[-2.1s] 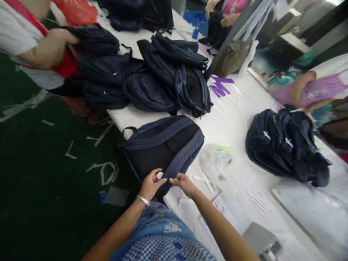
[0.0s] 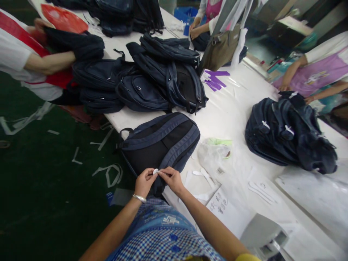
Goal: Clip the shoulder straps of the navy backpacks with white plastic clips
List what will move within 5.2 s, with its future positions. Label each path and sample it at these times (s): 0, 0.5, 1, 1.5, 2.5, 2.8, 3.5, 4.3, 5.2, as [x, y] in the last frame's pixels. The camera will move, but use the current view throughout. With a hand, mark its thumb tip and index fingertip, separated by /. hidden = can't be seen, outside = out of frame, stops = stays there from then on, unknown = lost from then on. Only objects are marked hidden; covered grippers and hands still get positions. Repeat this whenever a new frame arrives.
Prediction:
left hand: [158, 173]/[156, 171] [156, 174]/[155, 173] [155, 173]/[154, 169] [157, 174]/[156, 169] [156, 174]/[154, 169] [155, 174]/[153, 170] [153, 172]/[152, 168] [161, 172]/[161, 168] [164, 166]/[165, 161]
right hand: [160, 173]/[158, 172] [160, 173]/[160, 174] [158, 175]/[161, 170] [159, 176]/[159, 174] [162, 172]/[161, 175] [161, 172]/[160, 174] [162, 173]/[160, 175] [165, 172]/[166, 173] [192, 181]/[190, 179]

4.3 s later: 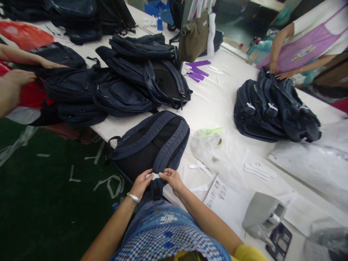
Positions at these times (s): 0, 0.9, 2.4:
navy backpack: [152, 147] [152, 147] [141, 145]
left hand: [155, 174]/[155, 169] [156, 168]/[157, 162] [101, 139]/[114, 136]
right hand: [159, 173]/[161, 173] [188, 175]/[187, 174] [125, 123]/[127, 131]

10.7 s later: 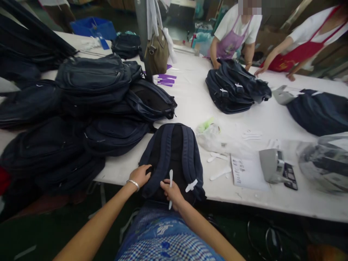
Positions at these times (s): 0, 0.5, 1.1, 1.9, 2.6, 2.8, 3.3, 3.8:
navy backpack: [173, 161] [164, 166] [152, 164] [155, 161] [162, 162] [165, 164] [170, 168] [169, 168]
white plastic clip: [171, 188] [162, 185] [161, 185] [158, 179] [157, 175] [160, 173] [163, 181] [154, 180]
left hand: [150, 172]/[152, 166] [152, 171]/[156, 167] [151, 175]/[156, 165] [150, 166]/[155, 167] [147, 175]/[149, 171] [149, 175]/[151, 171] [148, 182]/[152, 175] [147, 178]/[149, 174]
right hand: [161, 182]/[164, 182] [154, 180]/[160, 183] [159, 178]/[160, 176] [150, 172]/[153, 171] [149, 170]/[154, 175] [151, 170]/[156, 169] [163, 180]/[162, 181] [147, 180]/[149, 179]

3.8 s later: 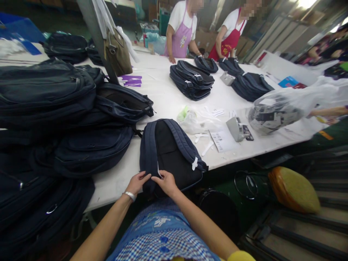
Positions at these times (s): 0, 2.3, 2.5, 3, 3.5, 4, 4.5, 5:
white plastic clip: [159, 173] [147, 173] [144, 173] [150, 178] stops
left hand: [152, 175]/[150, 172] [155, 177]/[150, 169] [152, 174]/[143, 168] [152, 175]/[142, 167] [153, 176]/[149, 169] [155, 177]/[152, 172] [149, 174]/[149, 171] [147, 175]/[149, 174]
right hand: [153, 176]/[154, 175] [155, 176]/[156, 176] [152, 177]/[151, 175] [159, 180]/[158, 180] [153, 176]/[152, 177] stops

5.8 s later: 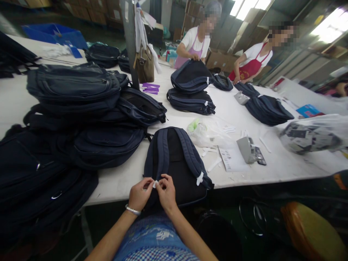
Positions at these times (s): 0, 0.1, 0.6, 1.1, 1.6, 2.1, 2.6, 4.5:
navy backpack: [176, 166] [176, 166] [176, 166] [176, 166] [176, 166] [176, 166] [176, 166] [169, 170]
left hand: [154, 182]/[153, 181] [152, 180]/[149, 179] [152, 179]/[149, 174] [158, 183]/[155, 179] [158, 182]/[155, 180] [155, 181]/[154, 181] [153, 179]/[153, 182] [153, 181]/[154, 170]
right hand: [158, 183]/[157, 185] [158, 184]/[158, 187] [157, 185]/[157, 187] [162, 186]/[165, 183] [158, 190]/[158, 186] [161, 181]/[161, 187] [156, 190]/[159, 183] [200, 175]/[201, 167]

